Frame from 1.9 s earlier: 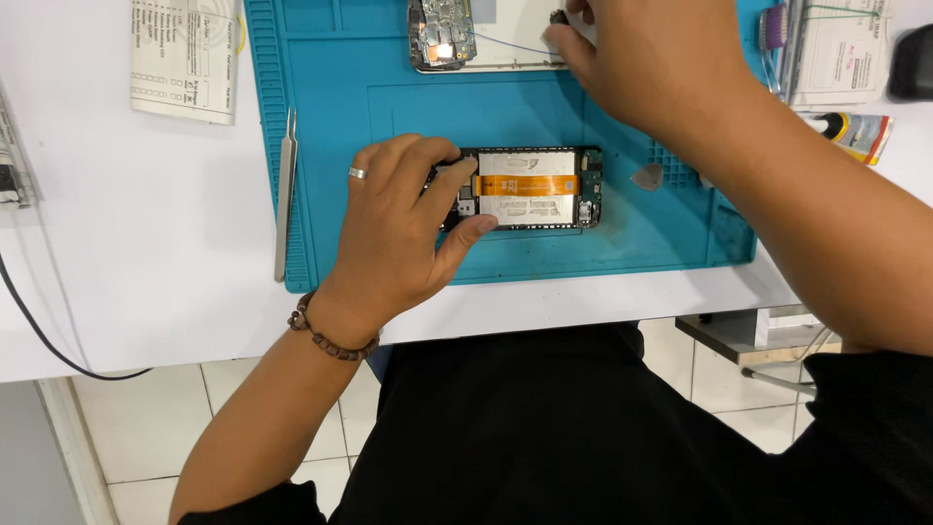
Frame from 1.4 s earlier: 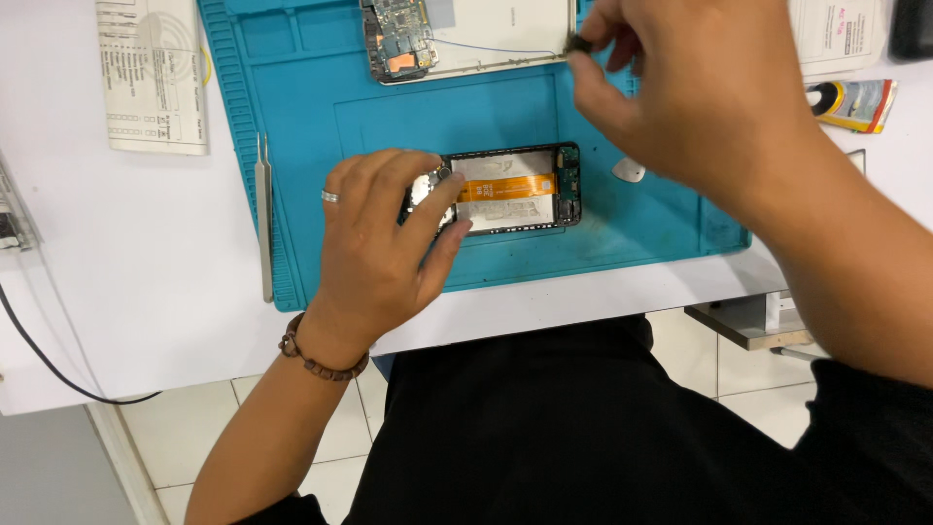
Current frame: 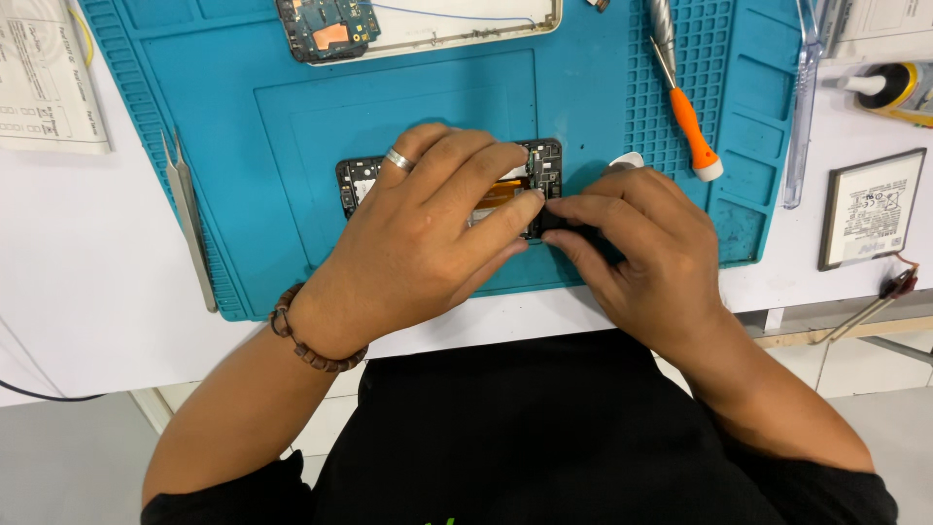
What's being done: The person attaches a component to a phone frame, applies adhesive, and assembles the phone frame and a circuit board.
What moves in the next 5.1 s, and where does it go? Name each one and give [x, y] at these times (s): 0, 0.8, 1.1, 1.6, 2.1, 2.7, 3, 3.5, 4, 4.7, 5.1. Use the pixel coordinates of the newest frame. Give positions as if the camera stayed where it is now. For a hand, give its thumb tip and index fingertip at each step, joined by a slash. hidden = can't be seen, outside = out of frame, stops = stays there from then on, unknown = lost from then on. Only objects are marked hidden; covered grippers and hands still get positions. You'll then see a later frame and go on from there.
small black speaker module: [547, 219] [539, 220] [536, 222] [530, 227] [537, 215] [543, 220] [536, 218] [530, 222] [529, 227] hidden hidden
left hand: [532, 227]/[529, 201] [527, 226]/[524, 201] [525, 226]/[522, 201] [523, 217]/[520, 203] [521, 212]/[517, 202] [525, 223]/[525, 200] [523, 221]/[518, 200] [516, 206]/[510, 200] [511, 199]/[512, 199] [520, 201]/[524, 194] [514, 199]/[539, 193]
right hand: [544, 223]/[556, 205] [550, 217]/[551, 205] [547, 215]/[550, 208] [547, 212]/[546, 211] [541, 212]/[555, 206] [564, 211]/[551, 199] [561, 208]/[558, 208] [546, 208]/[546, 210] [544, 206]/[540, 206] [550, 219]/[550, 218] [549, 221]/[551, 219]

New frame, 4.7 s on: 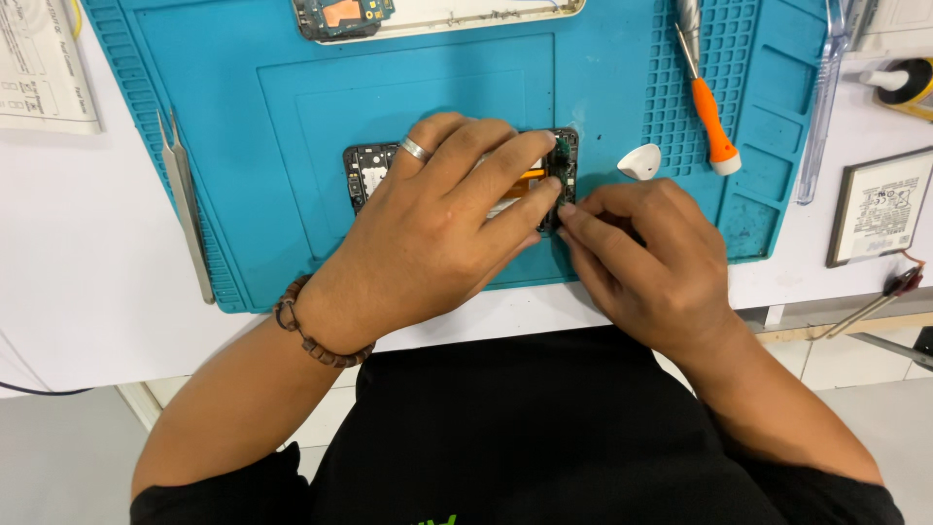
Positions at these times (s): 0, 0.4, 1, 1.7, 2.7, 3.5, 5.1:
left hand: [541, 191]/[547, 184] [536, 188]/[562, 183] [541, 190]/[556, 182] [541, 185]/[556, 180] [593, 227]/[564, 144] [576, 219]/[565, 163] [261, 203]/[275, 205]
right hand: [569, 211]/[570, 210] [568, 213]/[572, 211] [579, 202]/[582, 180] [578, 197]/[573, 176] [581, 198]/[581, 177] [590, 202]/[584, 188] [596, 214]/[587, 211]

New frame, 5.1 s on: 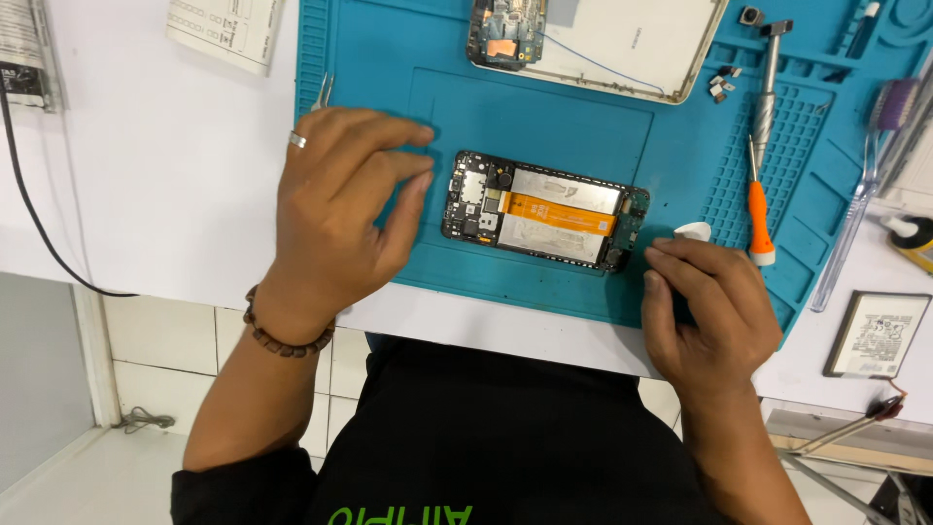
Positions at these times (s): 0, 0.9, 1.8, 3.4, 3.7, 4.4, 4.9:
green-blue main circuit board: [509, 25] hidden hidden hidden hidden [600, 157] [629, 124]
thin blue antenna cable: [601, 64] [601, 64] [601, 64] [592, 129] [596, 128] hidden hidden
right hand: [659, 262]/[653, 258] [585, 284]/[643, 216] [629, 258]/[675, 215] [637, 147]/[638, 135] [642, 152]/[647, 141] [637, 183]/[649, 141] [699, 147]/[733, 100]

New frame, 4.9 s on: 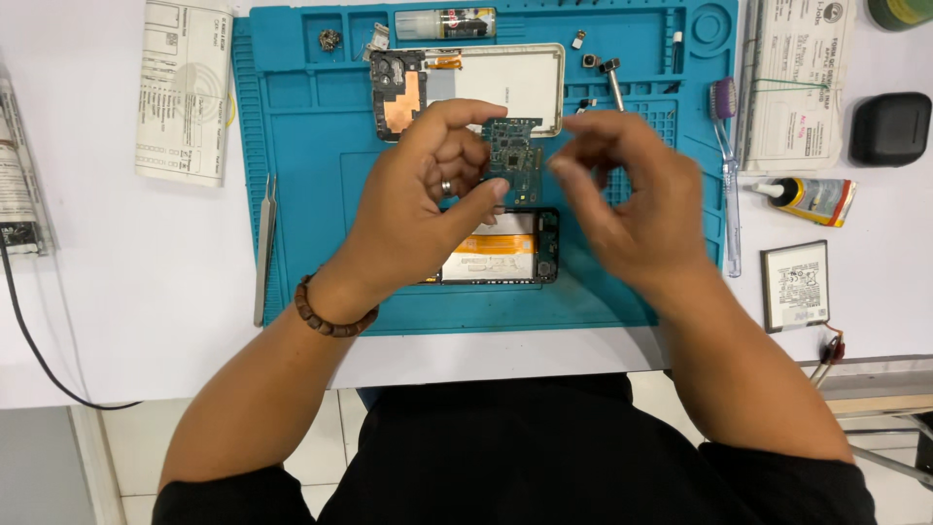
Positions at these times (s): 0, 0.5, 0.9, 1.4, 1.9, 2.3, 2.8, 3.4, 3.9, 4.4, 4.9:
green-blue main circuit board: [512, 159] [494, 150] [494, 155] [492, 156] [490, 157] [492, 165] [487, 176] [482, 172] [476, 172] stops
tiny camera module with silver connector: hidden hidden hidden [589, 114] [611, 89] [634, 106] [623, 107] [524, 178] [513, 173] stops
left hand: [504, 184]/[500, 116] [483, 178]/[479, 110] [484, 182]/[479, 110] [477, 184]/[476, 101] [479, 181]/[482, 104] [478, 181]/[462, 97] [477, 175]/[484, 146] [487, 186]/[481, 138] [486, 180]/[482, 144] stops
right hand: [560, 165]/[570, 125] [649, 118]/[664, 78] [634, 116]/[655, 84] [596, 114]/[600, 110] [626, 96]/[629, 98] [636, 109]/[647, 114] [625, 117]/[619, 68] [523, 173]/[534, 161] [514, 180]/[529, 164] [514, 181]/[529, 168] [508, 185]/[523, 173]

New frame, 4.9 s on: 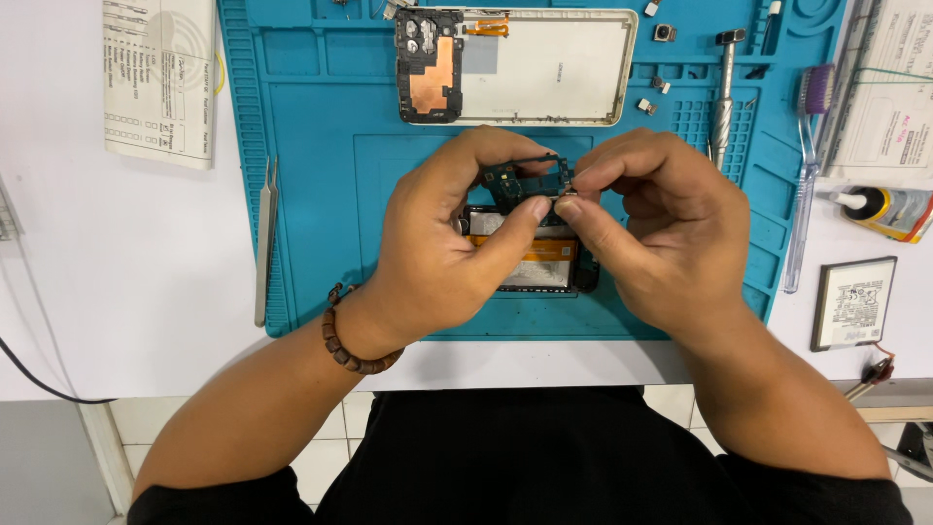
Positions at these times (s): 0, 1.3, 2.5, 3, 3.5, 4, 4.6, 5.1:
green-blue main circuit board: [529, 188] [527, 197] [534, 189] [535, 189] [538, 199] [562, 230] [566, 231] [519, 185]
left hand: [539, 199]/[544, 158] [538, 213]/[541, 179] [533, 199]/[538, 143] [546, 205]/[544, 154] [551, 206]/[557, 172] [545, 217]/[575, 209] [534, 215]/[569, 217] [530, 194]/[535, 164]
right hand: [565, 199]/[588, 187] [566, 214]/[584, 198] [583, 186]/[599, 178] [572, 193]/[590, 181] [570, 206]/[596, 192] [577, 221]/[603, 216] [571, 221]/[590, 214] [624, 156]/[645, 139]

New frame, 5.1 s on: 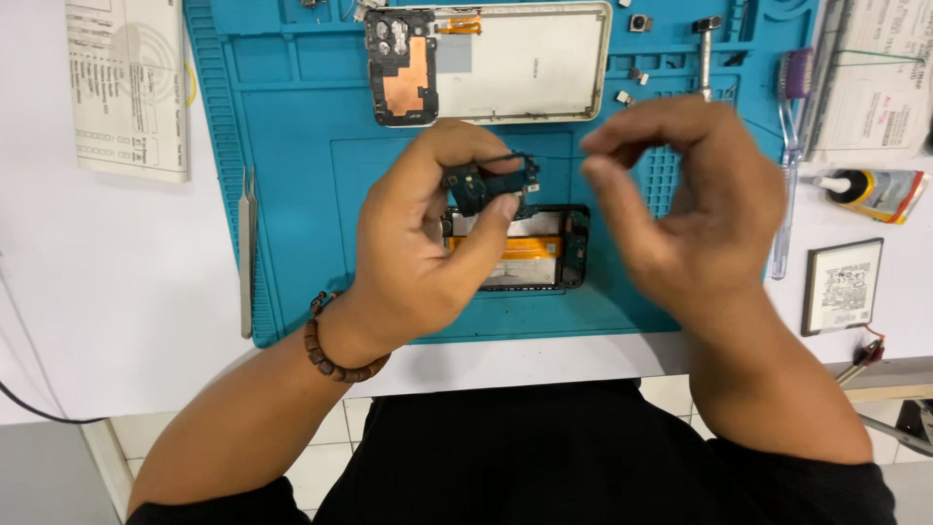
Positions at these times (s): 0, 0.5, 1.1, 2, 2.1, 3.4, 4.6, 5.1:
green-blue main circuit board: [493, 185] [497, 178] [513, 173] [527, 180] [523, 173] [533, 180] [537, 185] [525, 184]
tiny camera module with silver connector: [532, 187] [531, 173] [547, 167] [561, 179] [558, 174] [566, 183] [564, 199] [546, 205]
tiny camera module with silver connector: [639, 76] [639, 76] hidden hidden hidden hidden [594, 165] [569, 182]
left hand: [505, 194]/[508, 164] [502, 189]/[493, 135] [507, 189]/[511, 125] [518, 196]/[508, 135] [516, 192]/[506, 131] [522, 197]/[520, 135] [522, 192]/[526, 115] [511, 193]/[516, 118]
right hand: [600, 151]/[619, 133] [645, 92]/[659, 70] [633, 96]/[638, 94] [621, 103]/[627, 102] [628, 110]/[636, 87] [642, 75]/[654, 77] [611, 157]/[615, 142] [590, 177]/[588, 172]

